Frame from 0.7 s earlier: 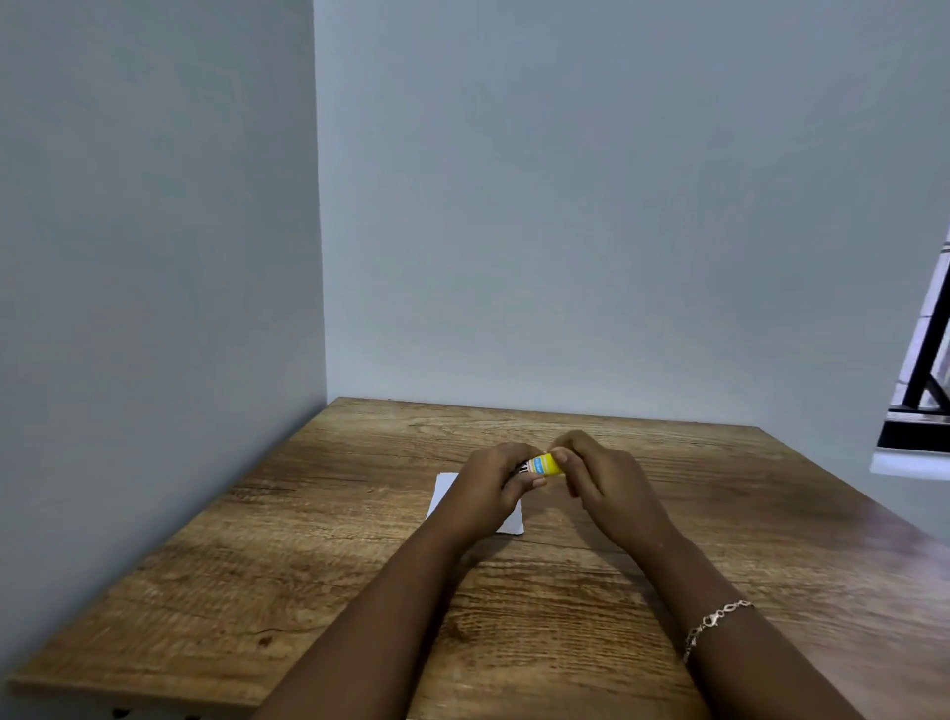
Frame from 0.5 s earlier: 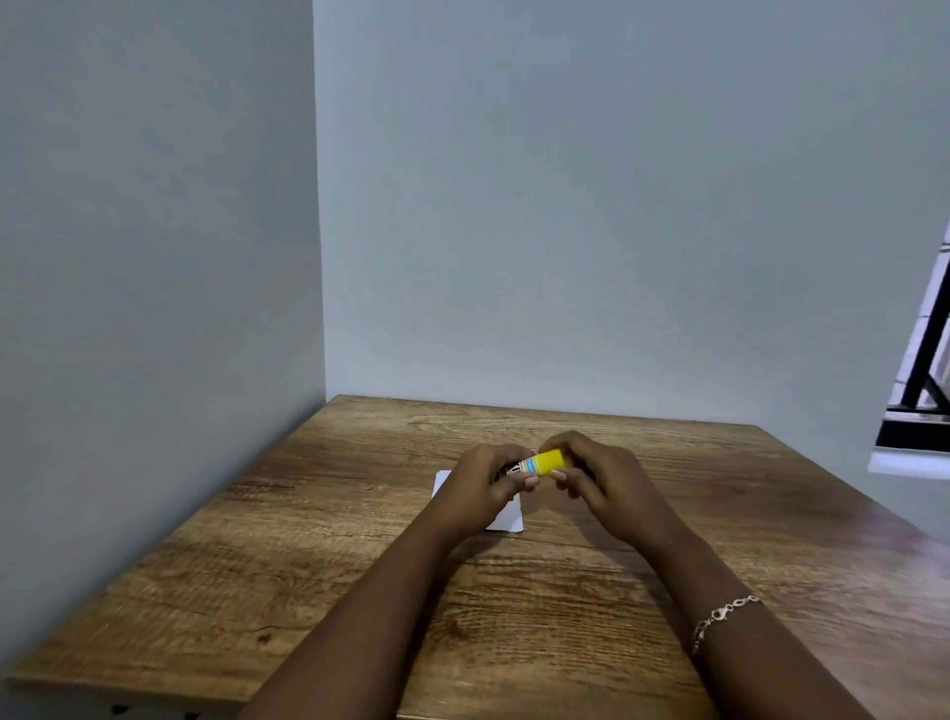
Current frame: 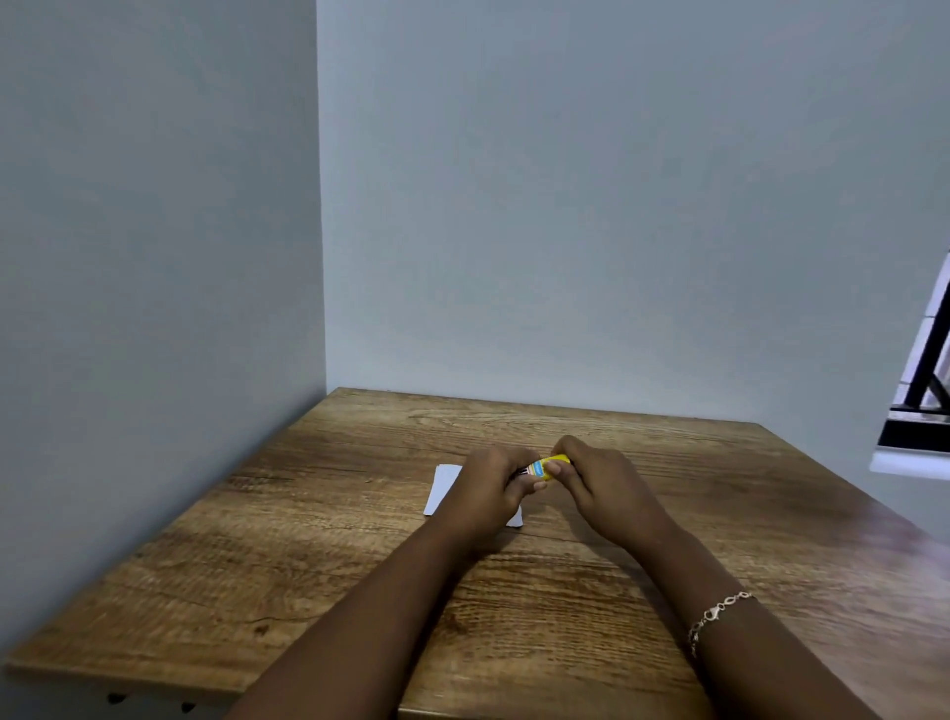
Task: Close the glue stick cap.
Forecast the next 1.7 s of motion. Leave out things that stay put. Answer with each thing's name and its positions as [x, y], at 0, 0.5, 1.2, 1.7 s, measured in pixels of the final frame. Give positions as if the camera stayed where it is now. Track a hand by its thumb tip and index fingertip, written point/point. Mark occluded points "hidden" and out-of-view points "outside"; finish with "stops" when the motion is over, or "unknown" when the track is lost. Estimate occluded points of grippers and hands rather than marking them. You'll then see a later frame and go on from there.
yellow-capped glue stick: [539, 469] [551, 470] [587, 460] [577, 473]
left hand: [545, 470]/[541, 477] [564, 469]/[562, 453] [524, 455]/[501, 411] [535, 475]/[506, 434]
right hand: [546, 458]/[550, 457] [559, 436]/[571, 485] [565, 440]/[597, 456] [553, 456]/[582, 466]

